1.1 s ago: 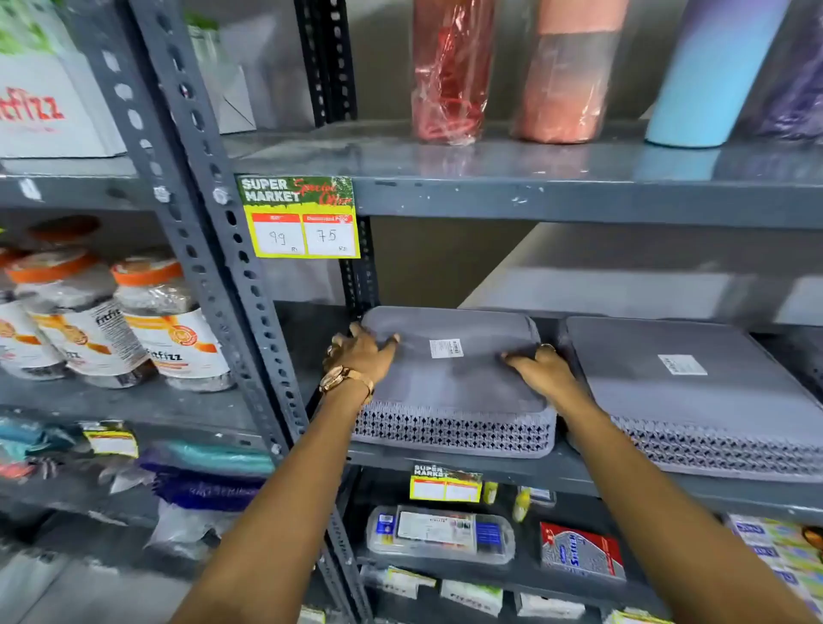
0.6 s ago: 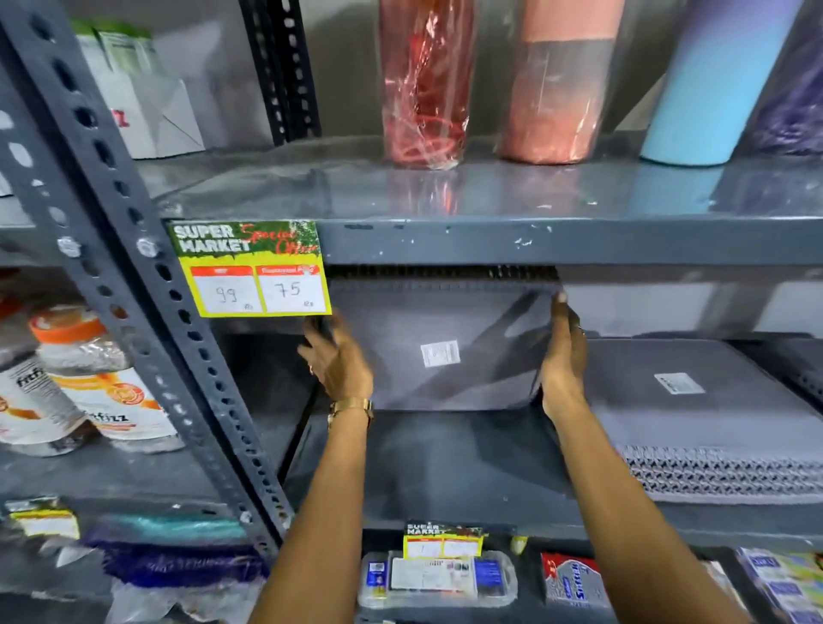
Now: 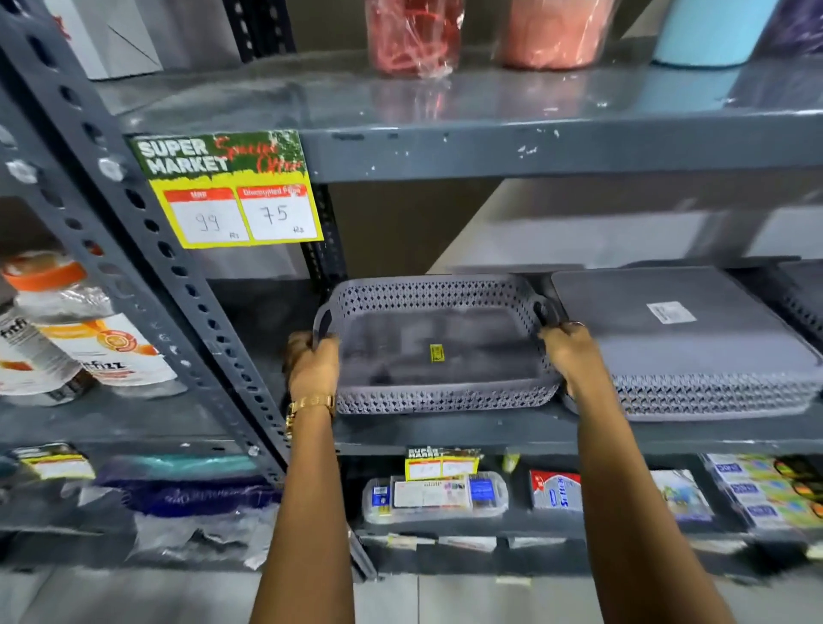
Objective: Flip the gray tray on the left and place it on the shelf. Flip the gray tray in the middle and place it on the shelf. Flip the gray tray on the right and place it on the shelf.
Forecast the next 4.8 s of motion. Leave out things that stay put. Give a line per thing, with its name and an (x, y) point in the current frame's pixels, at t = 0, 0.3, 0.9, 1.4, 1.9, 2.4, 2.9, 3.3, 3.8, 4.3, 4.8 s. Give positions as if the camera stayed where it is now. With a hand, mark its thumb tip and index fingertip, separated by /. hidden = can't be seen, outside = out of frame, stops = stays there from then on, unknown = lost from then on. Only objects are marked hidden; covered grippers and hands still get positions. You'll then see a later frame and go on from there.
gray perforated plastic tray: (437, 345) (432, 351) (360, 350) stops
gray perforated plastic tray: (682, 337) (682, 337) (689, 335) (703, 329) (746, 262) (703, 345) stops
gray perforated plastic tray: (800, 299) (800, 299) (800, 299) (800, 299) (800, 299) (800, 299) (800, 299) outside outside outside outside
left hand: (331, 340)/(322, 341) (372, 344)/(314, 325) (655, 319)/(614, 321) (658, 288)/(583, 297) (652, 248)/(587, 267) (619, 354)/(613, 366) (775, 324)/(739, 294) outside outside outside outside
right hand: (542, 329)/(542, 337) (541, 354)/(540, 365) (778, 308)/(783, 315) (809, 273)/(783, 299) outside outside outside outside outside outside outside

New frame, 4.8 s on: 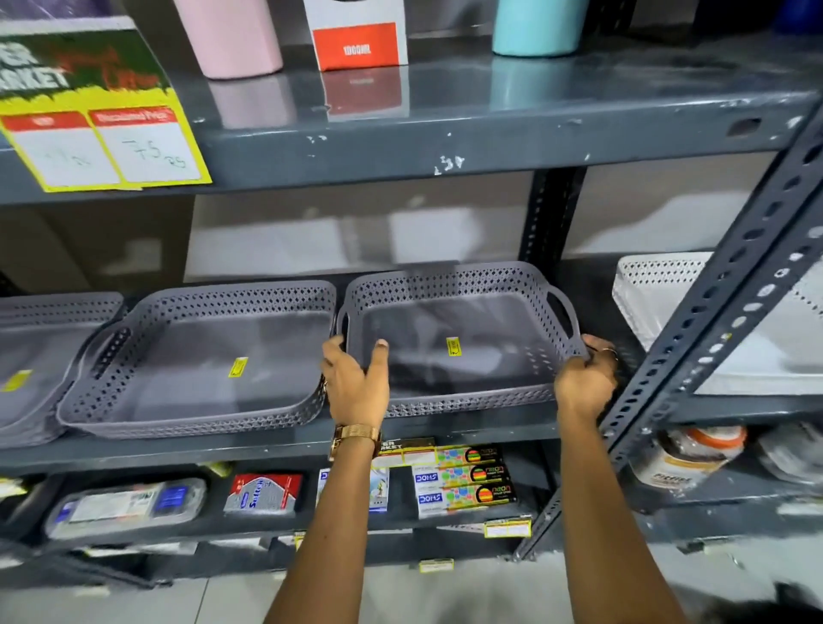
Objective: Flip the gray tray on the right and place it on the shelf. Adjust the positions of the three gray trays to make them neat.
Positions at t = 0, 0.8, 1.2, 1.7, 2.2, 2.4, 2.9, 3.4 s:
gray perforated plastic tray: (36, 364) (36, 364) (53, 365) (75, 341) (68, 352) (56, 370) stops
gray perforated plastic tray: (208, 359) (208, 359) (200, 364) (215, 326) (203, 351) (197, 369) stops
gray perforated plastic tray: (457, 338) (433, 350) (418, 353) (416, 315) (413, 343) (416, 358) stops
left hand: (382, 342)/(343, 339) (87, 382)/(38, 364) (75, 375)/(76, 360) (103, 336)/(110, 323) (89, 362)/(97, 346) (83, 383)/(84, 357) (74, 383)/(81, 360) (72, 382)/(81, 361)
right hand: (583, 365)/(589, 346) (304, 355)/(349, 352) (319, 361)/(341, 365) (323, 320)/(343, 322) (317, 351)/(334, 355) (319, 374)/(337, 369) (314, 369)/(337, 363) (316, 369)/(342, 358)

